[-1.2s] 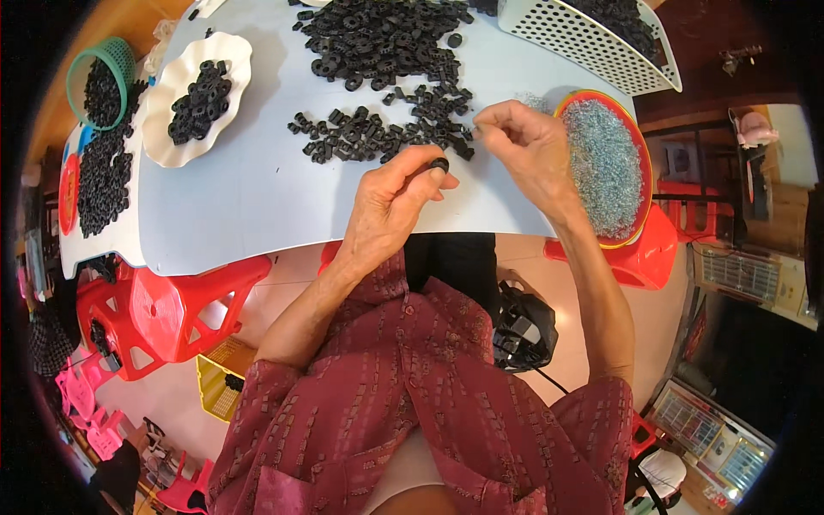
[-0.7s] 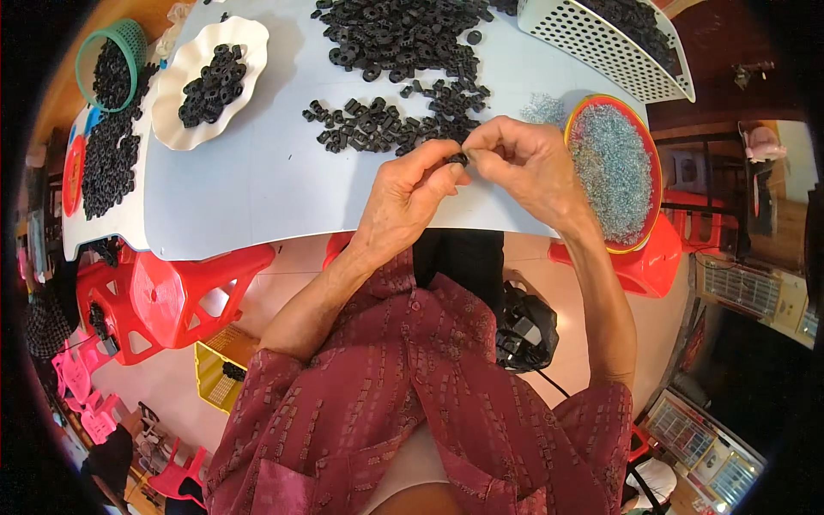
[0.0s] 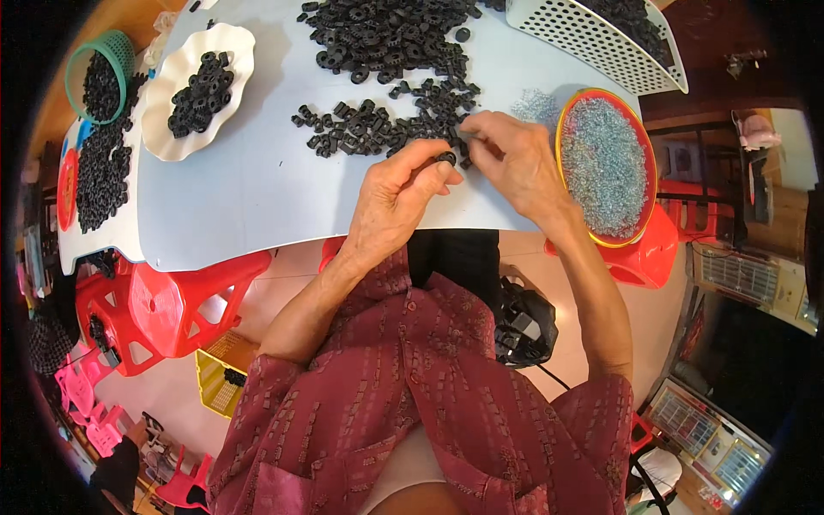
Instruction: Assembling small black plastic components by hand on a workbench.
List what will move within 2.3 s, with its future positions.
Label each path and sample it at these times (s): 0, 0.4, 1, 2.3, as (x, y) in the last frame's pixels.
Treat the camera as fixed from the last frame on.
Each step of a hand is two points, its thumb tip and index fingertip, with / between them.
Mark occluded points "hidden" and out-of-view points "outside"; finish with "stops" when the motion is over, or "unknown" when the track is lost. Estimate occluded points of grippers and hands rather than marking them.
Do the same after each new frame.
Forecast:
right hand: (480, 144)/(474, 132) (476, 165)/(469, 148) (475, 170)/(471, 157) (460, 159)/(457, 152)

